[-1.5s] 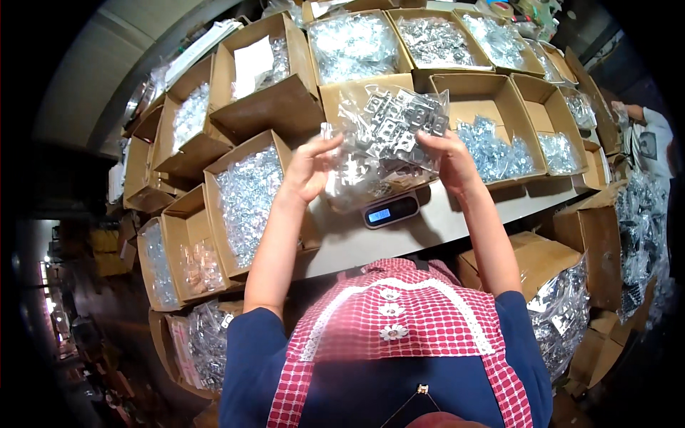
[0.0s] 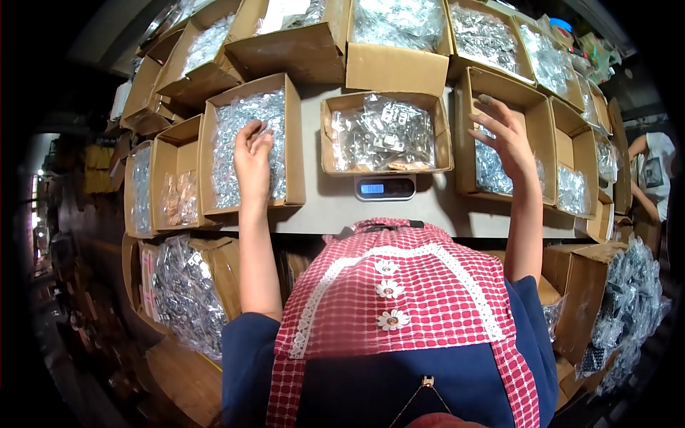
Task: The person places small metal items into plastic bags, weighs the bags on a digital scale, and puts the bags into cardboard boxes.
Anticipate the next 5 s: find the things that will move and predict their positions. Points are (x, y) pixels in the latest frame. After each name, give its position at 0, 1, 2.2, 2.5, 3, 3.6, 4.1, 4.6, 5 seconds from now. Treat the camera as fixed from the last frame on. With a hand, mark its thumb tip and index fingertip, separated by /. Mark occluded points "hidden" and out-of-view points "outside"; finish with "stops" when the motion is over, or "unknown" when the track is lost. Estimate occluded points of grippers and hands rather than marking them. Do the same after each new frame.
shallow cardboard box: (386, 134) (426, 126) (380, 135) stops
clear bag of metal plates: (387, 131) (411, 127) (383, 134) stops
left hand: (269, 136)/(259, 122) (327, 146)/(317, 111) (273, 163)/(271, 152) (273, 162)/(275, 151) (325, 133)/(328, 118) (354, 118)/(350, 98) (359, 124)/(352, 101) stops
right hand: (484, 115)/(481, 100) (479, 139)/(461, 136) (476, 133)/(474, 124) stops

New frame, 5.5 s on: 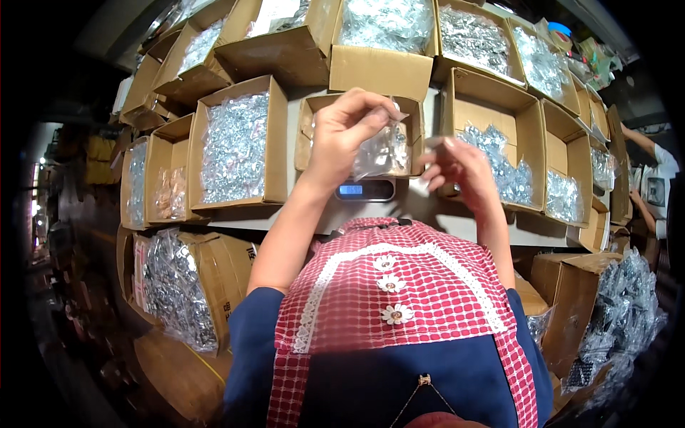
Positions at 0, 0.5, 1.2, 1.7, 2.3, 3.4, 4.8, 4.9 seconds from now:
clear bag of metal plates: (377, 144) (359, 194) (343, 185) (295, 185) (308, 185) (303, 196) (302, 216) (303, 215)
clear zip bag of metal plates: hidden (360, 129) (360, 129) (361, 134) (333, 116) (317, 190) (323, 205) (322, 204)
left hand: (386, 114)/(393, 114) (321, 227)/(329, 218) (307, 196)/(317, 179) (283, 200)/(278, 180) (261, 189)/(279, 172) (251, 201)/(280, 177) (277, 207)/(312, 183) (279, 201)/(315, 184)
right hand: (449, 140)/(429, 145) (365, 166)/(349, 153) (383, 118)/(371, 108) (367, 122)/(365, 110) (339, 88)/(348, 84) (321, 173)/(321, 152) (352, 117)/(348, 120) (386, 107)/(372, 97)

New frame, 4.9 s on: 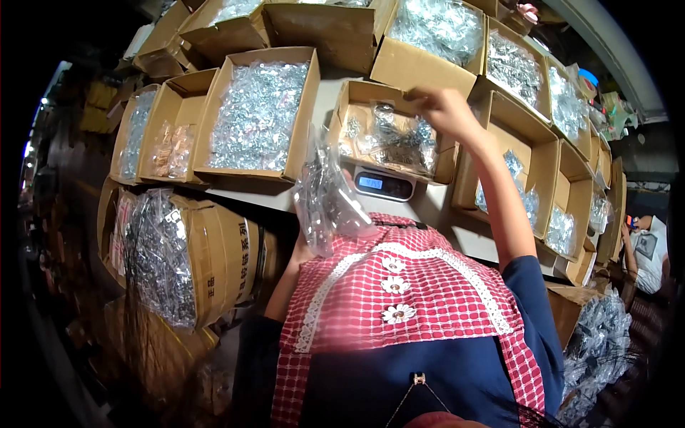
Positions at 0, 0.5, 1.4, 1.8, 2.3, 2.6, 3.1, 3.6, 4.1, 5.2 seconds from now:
clear bag of metal plates: (316, 200) (298, 209) (285, 220) (299, 220) (292, 225) (291, 222) (294, 224) (287, 223) (248, 226) (238, 225)
clear zip bag of metal plates: (339, 193) (322, 197) (313, 206) (327, 208) (320, 206) (319, 202) (324, 208) (312, 210) (255, 208) (246, 205)
small bag of bluish metal parts: (425, 134) (408, 108) (343, 202) (357, 200) (334, 207) (333, 203) (341, 207) (324, 208) (268, 205) hidden
small bag of metal rings: (384, 114) (384, 114) (384, 114) (384, 114) (388, 114) (397, 113) (364, 177) hidden hidden hidden
small clear packet of hardware: (401, 152) (401, 152) (397, 144) (396, 146) (395, 152) (395, 152) (395, 152) (407, 148) (411, 142) (428, 128)
left hand: (301, 181)/(340, 171) (298, 189)/(329, 170) (299, 200)/(313, 187) (306, 196)/(326, 181) (300, 195)/(337, 172) (304, 179)/(346, 153) (351, 178)/(368, 161) (290, 196)/(329, 181) (235, 203)/(257, 179) (232, 176)/(249, 172)
right hand: (421, 110)/(409, 98) (426, 114)/(434, 106) (409, 126)/(408, 117) (379, 148)/(375, 140) (402, 117)/(401, 111) (412, 115)/(409, 120) (389, 176)/(387, 178) (429, 150)/(424, 140) (424, 140)/(416, 127) (403, 172)/(394, 168)

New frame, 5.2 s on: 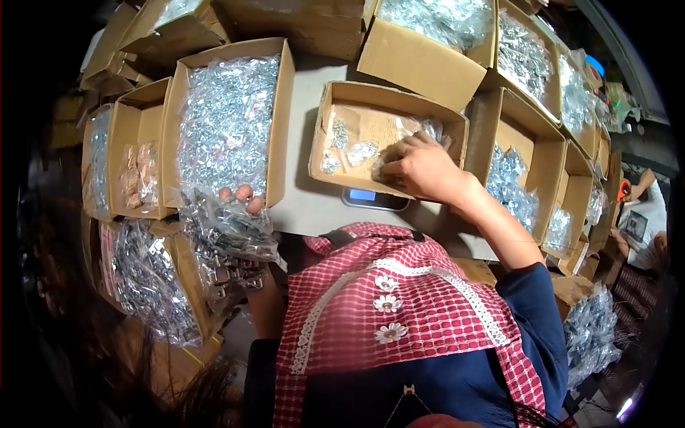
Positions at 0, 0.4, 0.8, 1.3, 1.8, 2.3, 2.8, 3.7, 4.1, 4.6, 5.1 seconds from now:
clear bag of metal plates: (227, 262) (230, 261) (230, 258) (232, 256) (232, 249) (294, 143) (395, 140) (395, 140) (395, 140) (382, 131) (392, 142)
clear zip bag of metal plates: (230, 227) (232, 227) (232, 224) (233, 221) (233, 215) (305, 126) hidden hidden hidden hidden hidden
tiny packet of silver parts: (361, 153) (356, 155) (363, 154) (364, 137) (365, 119) (365, 119) hidden hidden hidden hidden hidden
tiny packet of screws: (330, 164) (330, 164) (330, 164) (330, 164) (354, 160) (375, 161) hidden hidden hidden hidden hidden
left hand: (209, 203)/(226, 200) (212, 207)/(226, 196) (212, 206)/(227, 194) (218, 197)/(235, 191) (223, 191)/(236, 191) (251, 136)/(280, 105) (353, 141)/(362, 123) (277, 156)/(282, 142) (275, 156)/(278, 142) (314, 114)/(310, 92) (294, 108)/(292, 93)
right hand: (397, 176)/(387, 172) (388, 162)/(373, 148) (385, 159)/(380, 148) (380, 159)/(359, 139) (370, 162)/(360, 158) (478, 166)/(467, 159) (523, 324)/(514, 319) (554, 411)/(545, 415) (566, 411)/(555, 414) (434, 95)/(432, 91) (457, 91)/(452, 85)

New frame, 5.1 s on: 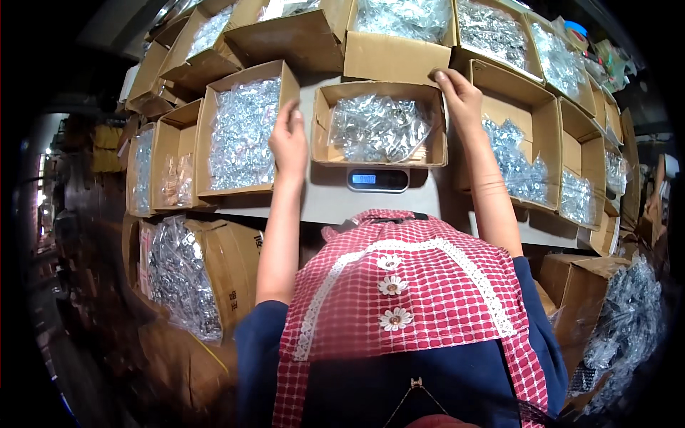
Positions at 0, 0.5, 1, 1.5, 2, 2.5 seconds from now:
left hand: (298, 113)/(297, 102) (280, 114)/(277, 106) (281, 115)/(278, 107) (284, 114)/(269, 104) stops
right hand: (440, 76)/(437, 72) (466, 77)/(451, 75) (467, 75)/(452, 74) (458, 71)/(454, 68) stops

